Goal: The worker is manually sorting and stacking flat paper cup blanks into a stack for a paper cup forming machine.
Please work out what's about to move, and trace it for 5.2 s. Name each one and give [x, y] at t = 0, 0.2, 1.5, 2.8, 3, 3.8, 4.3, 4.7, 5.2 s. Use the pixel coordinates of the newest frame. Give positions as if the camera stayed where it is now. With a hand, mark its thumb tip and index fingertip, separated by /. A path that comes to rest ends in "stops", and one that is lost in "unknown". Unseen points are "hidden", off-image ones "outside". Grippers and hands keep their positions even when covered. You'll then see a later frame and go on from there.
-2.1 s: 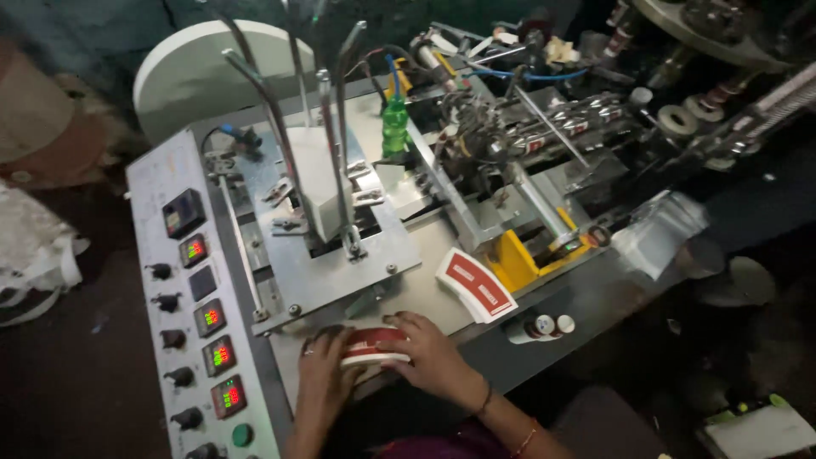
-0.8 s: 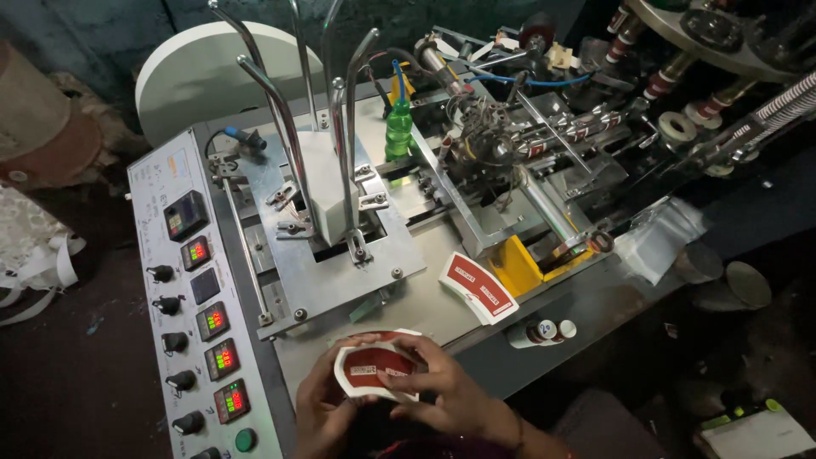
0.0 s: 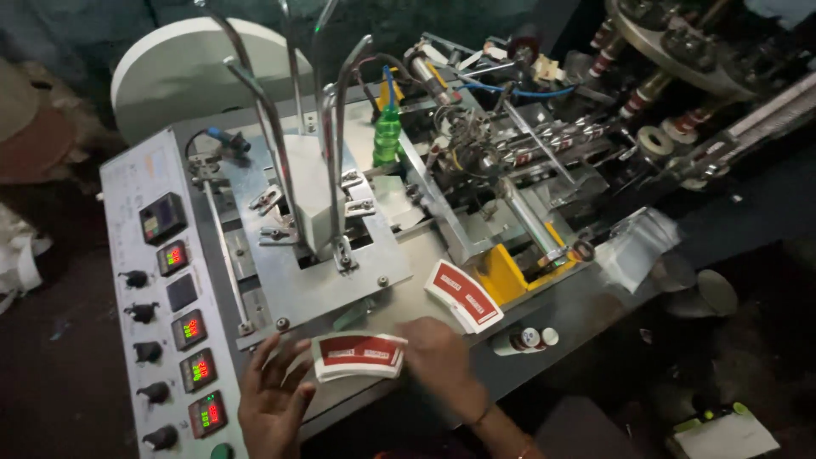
thick stack of red and white paper cup blanks: [358, 356] [358, 356] [358, 356] [358, 356] [358, 356] [365, 361] [372, 364] [342, 364] [342, 364]
left hand: [309, 383]/[270, 338] [308, 384]/[276, 346] [355, 362]/[331, 329] [372, 371]/[365, 331] [380, 392]/[360, 328] [332, 387]/[286, 324] [339, 378]/[327, 345] [372, 384]/[350, 329] [367, 383]/[344, 338]
right hand: [399, 345]/[398, 330] [457, 318]/[468, 304] [370, 373]/[359, 343] [435, 352]/[442, 310] [403, 398]/[376, 361] [390, 368]/[385, 341] [468, 316]/[475, 297] [408, 378]/[409, 325] [378, 394]/[365, 362]

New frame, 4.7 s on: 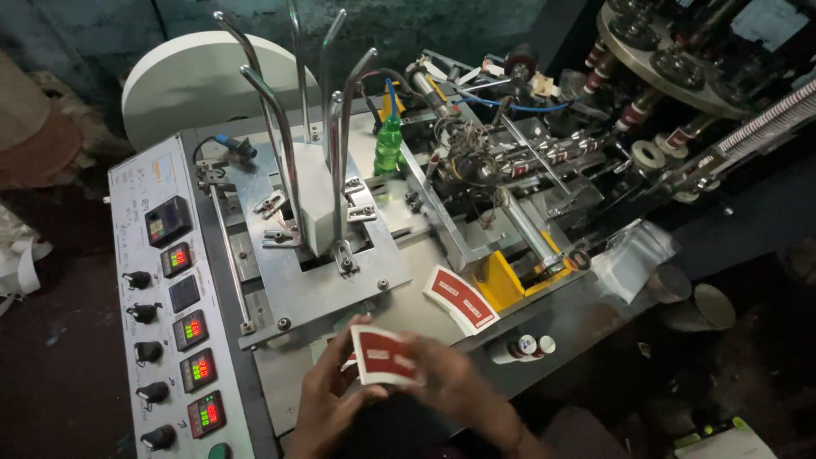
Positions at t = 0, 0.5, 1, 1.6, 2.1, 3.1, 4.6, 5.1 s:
thick stack of red and white paper cup blanks: [349, 358] [349, 358] [369, 344] [373, 348] [360, 345] [360, 345] [360, 345] [369, 354]
left hand: [376, 381]/[358, 326] [371, 379]/[352, 334] [334, 374]/[294, 309] [344, 368]/[332, 332] [383, 394]/[365, 330] [326, 359]/[293, 316] [368, 321]/[354, 294] [327, 371]/[283, 310]
right hand: [412, 378]/[415, 326] [381, 391]/[370, 359] [391, 360]/[384, 337] [468, 316]/[478, 292] [389, 397]/[370, 368] [429, 327]/[431, 304] [390, 345]/[385, 311] [399, 357]/[393, 338]

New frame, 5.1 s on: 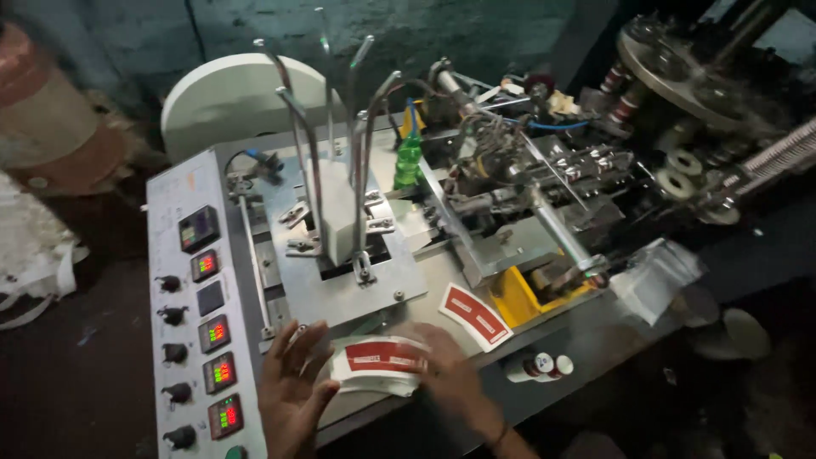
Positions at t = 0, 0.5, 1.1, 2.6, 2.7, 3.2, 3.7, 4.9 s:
thick stack of red and white paper cup blanks: [380, 365] [390, 359] [382, 347] [365, 375] [361, 365] [368, 369] [348, 357] [369, 359]
small stack of red and white paper cup blanks: [476, 316] [479, 323] [418, 383] hidden hidden hidden hidden hidden
left hand: [339, 382]/[295, 323] [352, 376]/[340, 343] [403, 405]/[394, 342] [352, 378]/[347, 344] [345, 371]/[348, 335] [350, 353]/[345, 336] [355, 354]/[342, 328] [325, 373]/[340, 336]
right hand: [409, 369]/[403, 350] [477, 347]/[487, 316] [416, 415]/[404, 376] [387, 403]/[374, 358] [388, 386]/[369, 348] [376, 356]/[365, 336] [360, 361]/[338, 316] [347, 436]/[361, 324]

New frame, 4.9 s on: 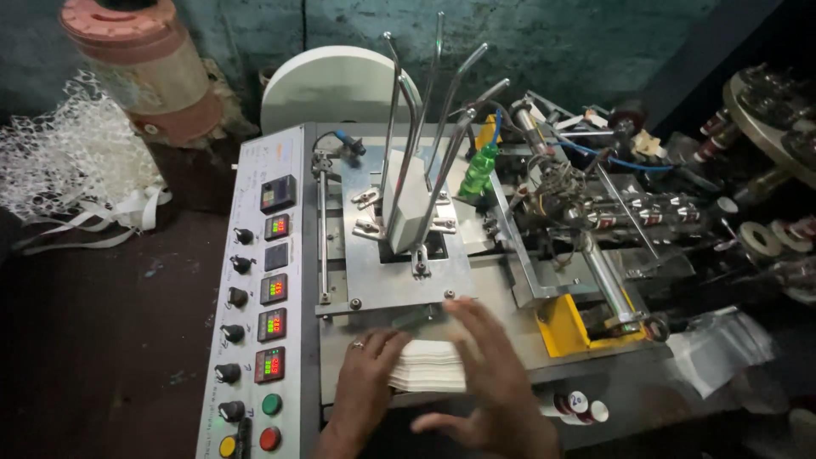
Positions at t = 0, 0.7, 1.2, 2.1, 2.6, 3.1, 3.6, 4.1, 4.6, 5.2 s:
thick stack of red and white paper cup blanks: [427, 366] [440, 363] [535, 401] [545, 387] [595, 352] [500, 445] [564, 421] [594, 396] [500, 451] [506, 422]
left hand: [382, 368]/[404, 336] [417, 365]/[423, 333] [578, 455]/[539, 426] [540, 383]/[579, 397] outside [525, 423]/[528, 384] [526, 434]/[545, 392] [487, 457]/[503, 441] [505, 422]/[511, 395] [499, 433]/[477, 405]
right hand: [412, 437]/[456, 332] [453, 378]/[454, 349] unknown

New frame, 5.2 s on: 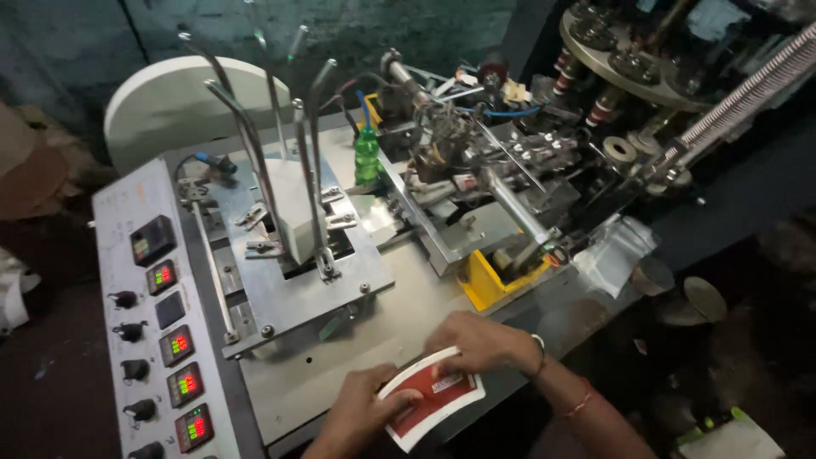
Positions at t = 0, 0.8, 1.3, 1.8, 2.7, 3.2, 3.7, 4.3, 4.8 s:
thick stack of red and white paper cup blanks: [430, 395] [225, 377] [92, 412] [42, 429] [299, 417] [305, 423] [308, 433] [309, 440] [315, 442]
right hand: [432, 385]/[438, 359] [306, 388]/[247, 341] [252, 385]/[239, 369] [276, 439]/[256, 419] [349, 432]/[328, 354] [353, 418]/[357, 342] [352, 430]/[362, 398] [361, 444]/[379, 399] [359, 454]/[378, 404]

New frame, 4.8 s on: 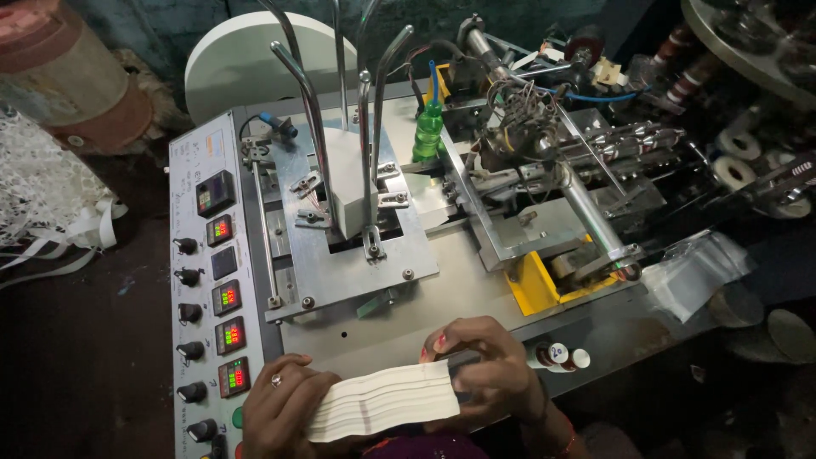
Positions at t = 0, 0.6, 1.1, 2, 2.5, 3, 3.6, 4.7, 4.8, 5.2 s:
thick stack of red and white paper cup blanks: [381, 400] [380, 400] [382, 395] [378, 391] [376, 395] [376, 395] [381, 356] [401, 398] [399, 402] [406, 410]
left hand: [368, 414]/[334, 378] [373, 425]/[335, 381] [361, 416]/[326, 382] [320, 401]/[321, 385] [323, 396]/[320, 381] [368, 423]/[324, 385] [362, 380]/[352, 331] [350, 392]/[358, 368] [372, 393]/[365, 374] [398, 429]/[391, 380]
right hand: [424, 423]/[451, 380] [426, 430]/[450, 383] [469, 390]/[467, 362] [439, 361]/[448, 350] [436, 364]/[448, 351] [451, 376]/[451, 359] [420, 364]/[390, 330] [432, 408]/[452, 375] [440, 413]/[440, 388] [430, 431]/[434, 409]

